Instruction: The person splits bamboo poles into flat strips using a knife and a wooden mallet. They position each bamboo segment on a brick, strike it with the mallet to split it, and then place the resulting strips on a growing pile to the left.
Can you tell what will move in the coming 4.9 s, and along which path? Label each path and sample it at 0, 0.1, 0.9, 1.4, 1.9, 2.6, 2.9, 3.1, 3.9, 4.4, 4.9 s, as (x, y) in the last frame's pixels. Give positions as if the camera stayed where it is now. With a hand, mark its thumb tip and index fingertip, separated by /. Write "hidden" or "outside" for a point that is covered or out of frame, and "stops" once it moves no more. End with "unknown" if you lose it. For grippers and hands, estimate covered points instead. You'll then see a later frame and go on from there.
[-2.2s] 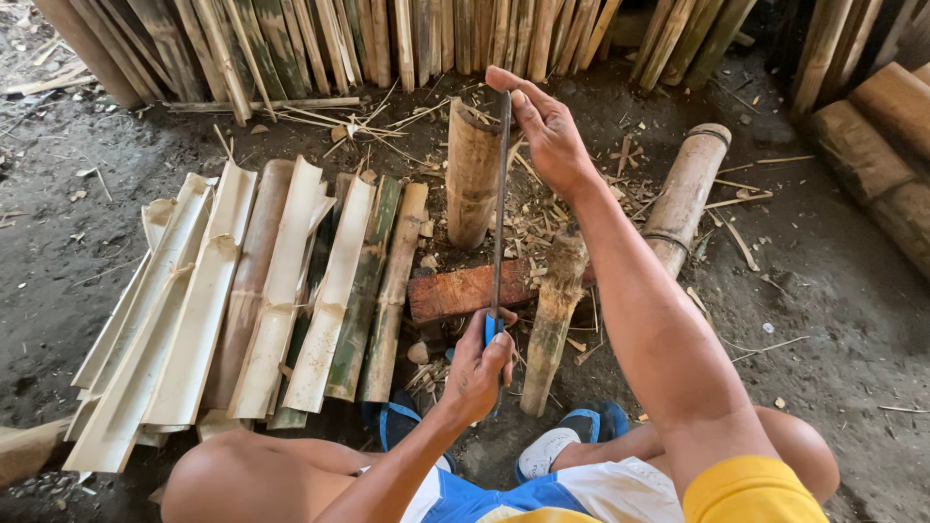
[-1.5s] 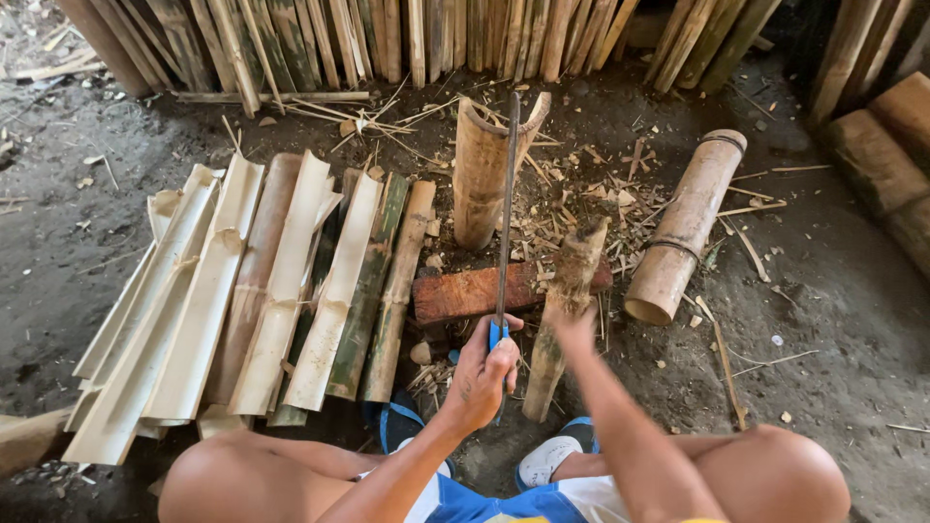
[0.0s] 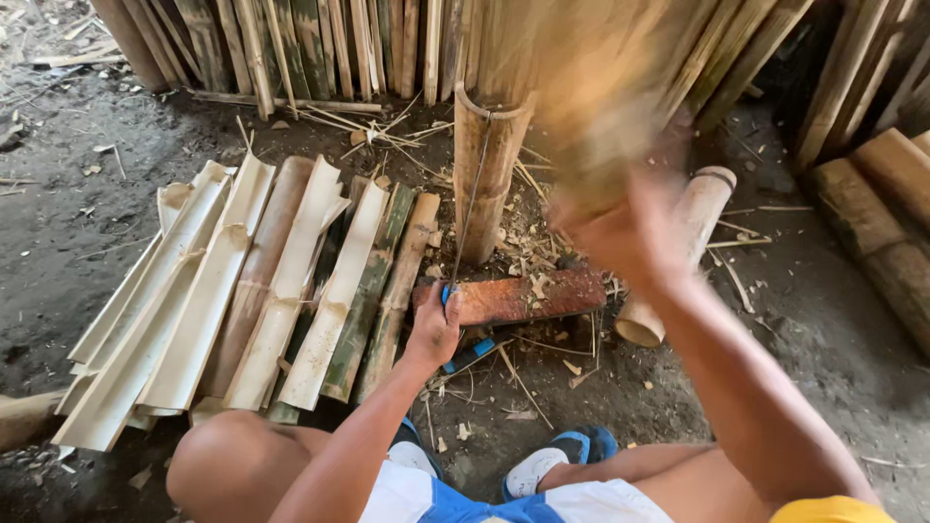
machete with blue handle: (464, 232) (459, 262) (461, 269) (456, 278) (458, 267) (462, 294) (468, 253) (460, 284) (474, 262) (478, 285) (501, 282)
rough wooden club mallet: (603, 109) (461, 178) (475, 179) (470, 190) (473, 198) (474, 210) (624, 118) (482, 217) (568, 327) (533, 303) (533, 303)
split bamboo piece: (477, 174) (477, 174) (477, 174) (477, 174) (477, 174) (477, 174) (477, 174) (477, 174) (477, 174) (497, 200) (501, 199)
split bamboo piece: (501, 160) (501, 160) (501, 160) (501, 160) (501, 160) (501, 160) (501, 160) (501, 160) (501, 160) (523, 195) (515, 233)
left hand: (459, 295)/(453, 291) (462, 290)/(452, 286) (458, 303)/(444, 296) (460, 298)/(450, 300) (455, 302)/(445, 308) (466, 308)/(458, 310) (463, 307)/(455, 314) (462, 305)/(452, 303) (468, 316)/(458, 319) (455, 342)/(432, 331) (489, 339)/(469, 332)
right hand: (602, 186)/(616, 149) (531, 271)/(539, 202) (514, 284)/(544, 205) (508, 285)/(534, 215) (521, 272)/(543, 218) (501, 317)/(538, 246) (557, 234)/(616, 159) (528, 310)/(550, 240) (543, 340)/(589, 327) (520, 171)/(535, 176) (534, 178)/(561, 194)

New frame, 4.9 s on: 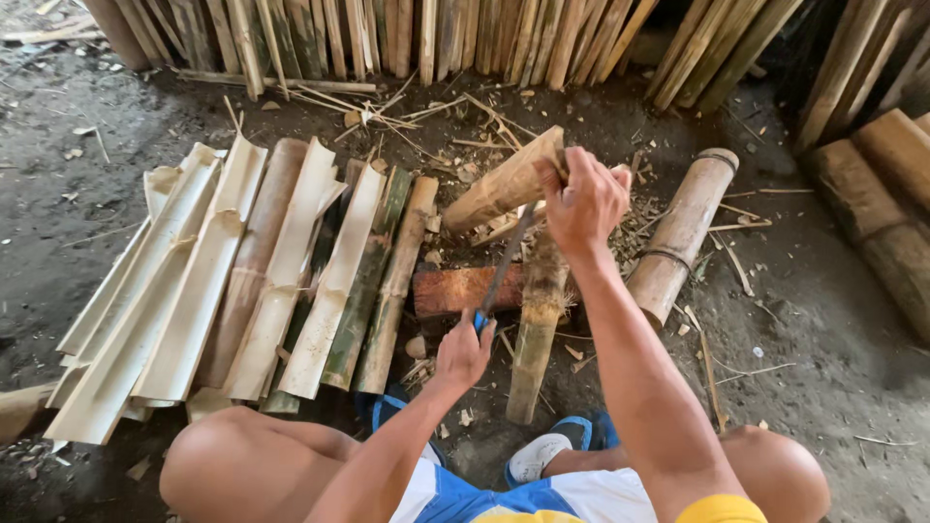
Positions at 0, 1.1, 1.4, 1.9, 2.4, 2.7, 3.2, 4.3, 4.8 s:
machete with blue handle: (504, 264) (484, 266) (473, 276) (455, 292) (437, 307) stops
split bamboo piece: (501, 182) (499, 325) (468, 322) (413, 310) (358, 276) (341, 284) (340, 274) stops
split bamboo piece: (516, 221) (523, 324) (493, 312) (446, 291) (388, 268) (396, 280) (405, 293) stops
whole bamboo tube: (680, 237) (680, 237) (680, 237) (680, 237) (680, 237) (680, 237) (680, 237) (747, 238) (665, 219)
reddish brick-like block: (491, 288) (491, 288) (491, 288) (491, 288) (491, 288) (491, 288) (542, 269) (529, 287) (529, 287)
left hand: (493, 322)/(472, 315) (469, 303)/(512, 302) (485, 321)/(494, 315) (430, 336)/(443, 330) (338, 327)/(322, 291) (350, 356)/(331, 324) (469, 315)/(469, 303) (606, 302)/(608, 303) (519, 220)/(543, 224)
right hand: (536, 157)/(564, 173) (536, 314)/(542, 296) (509, 323)/(518, 307) (454, 318)/(456, 307) (383, 307)/(393, 297) (379, 343)/(391, 327) (552, 305)/(553, 299) (712, 299)/(703, 288) (727, 351)/(682, 320)

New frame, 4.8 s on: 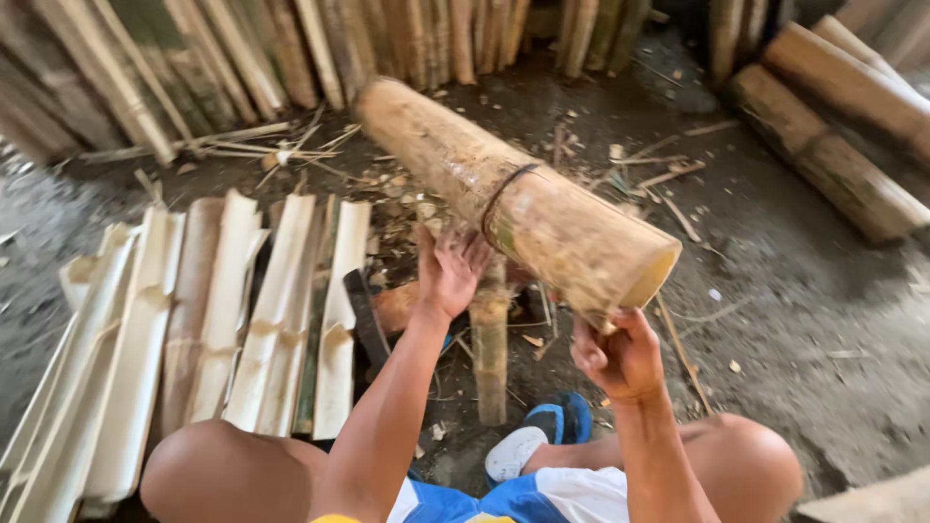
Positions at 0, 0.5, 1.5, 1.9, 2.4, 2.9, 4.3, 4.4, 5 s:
machete with blue handle: (366, 320) (366, 320) (366, 320) (393, 367) (508, 333) (497, 253) (412, 276) (415, 273) (409, 284)
rough wooden club mallet: (490, 327) (490, 327) (490, 327) (490, 327) (538, 306) (548, 330) stops
whole bamboo tube: (516, 203) (323, 221) (346, 239) (325, 245) (320, 251) (350, 250) (336, 272) (328, 267) (315, 278)
left hand: (419, 226)/(453, 222) (308, 244)/(328, 219) (374, 274)/(355, 273) (358, 270)/(339, 278) (364, 271)/(341, 271) (389, 281)/(369, 281) (380, 292)/(361, 298) (367, 294)/(350, 289) (347, 300)/(321, 295)
right hand: (621, 315)/(578, 293) (517, 306)/(484, 297) (397, 391)/(415, 380) (420, 394)/(423, 389) (498, 359)/(518, 358) (490, 328)/(498, 316) (433, 305)/(445, 292) (439, 309)/(450, 294) (434, 315)/(441, 299)

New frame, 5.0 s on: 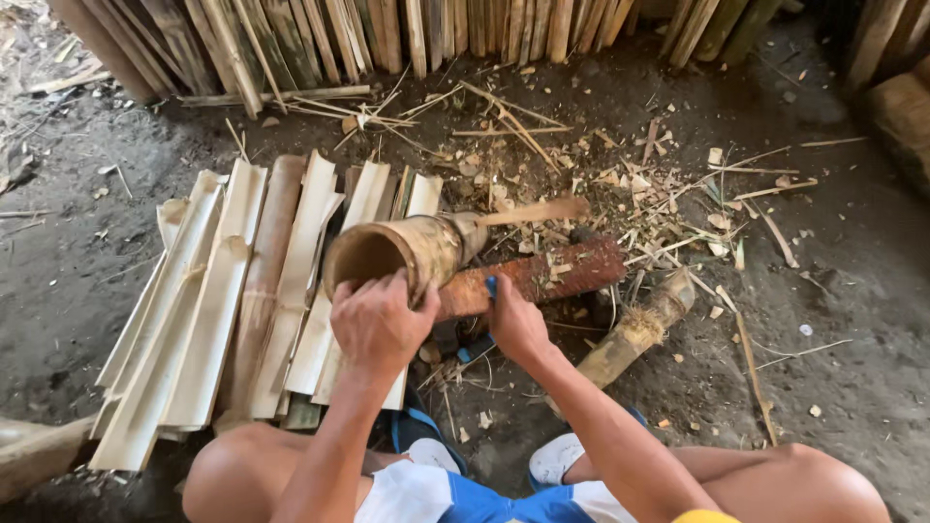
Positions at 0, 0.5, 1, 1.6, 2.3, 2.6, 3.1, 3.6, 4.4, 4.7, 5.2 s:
machete with blue handle: (484, 269) (502, 228) (473, 235) (507, 289) (458, 307) (454, 299) (446, 308) (474, 298) (449, 235) (489, 293) (442, 243)
whole bamboo tube: (401, 254) (406, 258) (412, 270) (385, 257) (391, 264) (381, 254) (381, 266) (382, 275) (397, 260) (401, 275) (393, 274)
left hand: (431, 282)/(406, 273) (430, 297)/(409, 301) (439, 314)/(420, 314) (412, 286)/(388, 273) (418, 304)/(397, 270) (398, 292)/(374, 256) (410, 299)/(384, 273) (405, 309)/(380, 290) (420, 304)/(399, 299) (425, 319)/(403, 294) (421, 307)/(390, 280)
right hand: (499, 302)/(508, 287) (517, 310)/(526, 294) (507, 299)/(515, 279) (511, 326)/(523, 309) (474, 335)/(481, 315) (477, 333)/(478, 317) (467, 329)/(472, 336) (479, 314)/(485, 319) (481, 289)/(491, 303) (505, 302)/(505, 301) (468, 305)/(471, 314)

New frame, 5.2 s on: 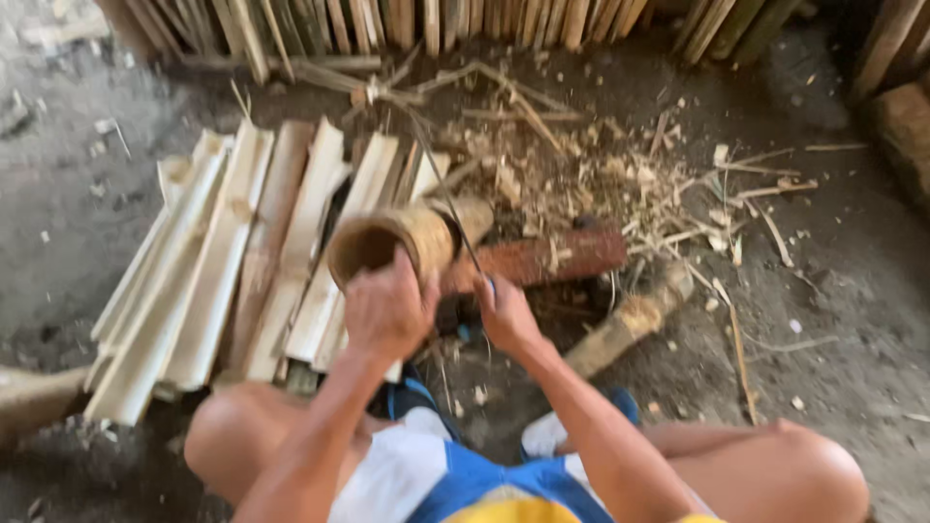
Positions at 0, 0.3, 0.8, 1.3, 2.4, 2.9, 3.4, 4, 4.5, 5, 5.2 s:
machete with blue handle: (453, 215) (492, 267) (451, 223) (486, 242) (420, 229) (504, 230) (504, 244) (454, 234) (507, 226) (462, 262) (471, 215)
whole bamboo tube: (407, 243) (409, 246) (406, 244) (417, 242) (407, 241) (444, 243) (447, 248) (445, 244) (443, 248) (433, 233) (432, 244)
left hand: (434, 276)/(403, 249) (428, 279)/(400, 255) (432, 275)/(394, 251) (442, 298)/(413, 289) (442, 278)/(417, 272) (456, 302)/(439, 273) (472, 300)/(451, 268) (471, 298)/(452, 274) (464, 294)/(440, 272) (450, 294)/(431, 240) (451, 288)/(431, 250)
right hand: (478, 278)/(481, 287) (504, 281)/(510, 284) (472, 277)/(479, 290) (491, 299)/(504, 299) (459, 296)/(468, 284) (508, 286)/(518, 286) (509, 287)/(521, 283) (491, 309)/(499, 293) (508, 290)/(516, 281) (482, 311)/(490, 291) (487, 279)/(495, 271)

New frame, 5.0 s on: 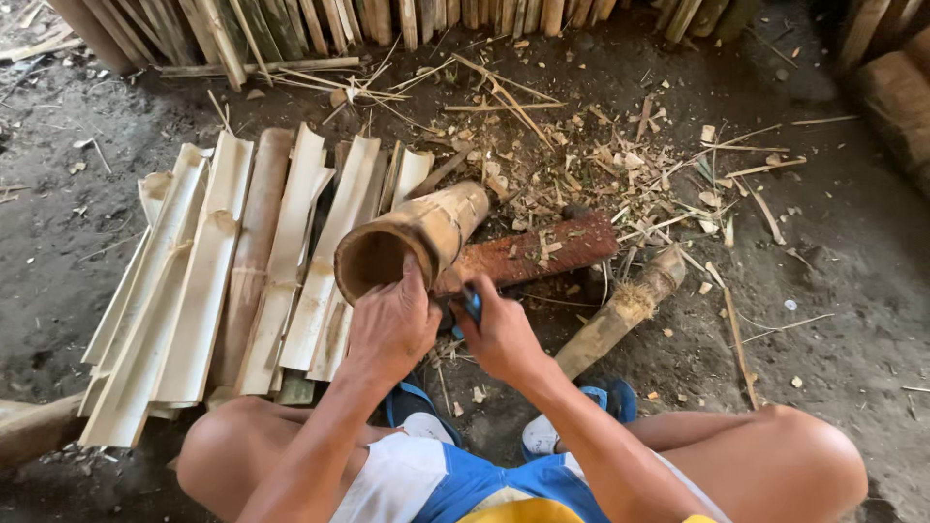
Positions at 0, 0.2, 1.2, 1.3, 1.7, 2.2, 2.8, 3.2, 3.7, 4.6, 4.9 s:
machete with blue handle: (445, 269) (453, 220) (436, 249) (441, 266) (477, 235) (477, 254) (480, 249) (459, 248) (431, 246) (429, 251) (482, 251)
left hand: (431, 302)/(410, 249) (433, 296)/(411, 259) (433, 304)/(396, 260) (433, 302)/(400, 263) (416, 276)/(386, 244) (456, 306)/(438, 279) (451, 302)/(426, 282) (444, 297)/(417, 274) (424, 282)/(396, 263) (430, 303)/(409, 268) (427, 294)/(392, 266)
right hand: (467, 317)/(475, 296) (472, 284)/(479, 275) (458, 313)/(467, 301) (458, 304)/(468, 298) (487, 305)/(506, 296) (485, 295)/(490, 271) (498, 302)/(512, 289) (473, 300)/(482, 287) (472, 300)/(483, 281) (460, 314)/(464, 297) (491, 295)/(499, 279)

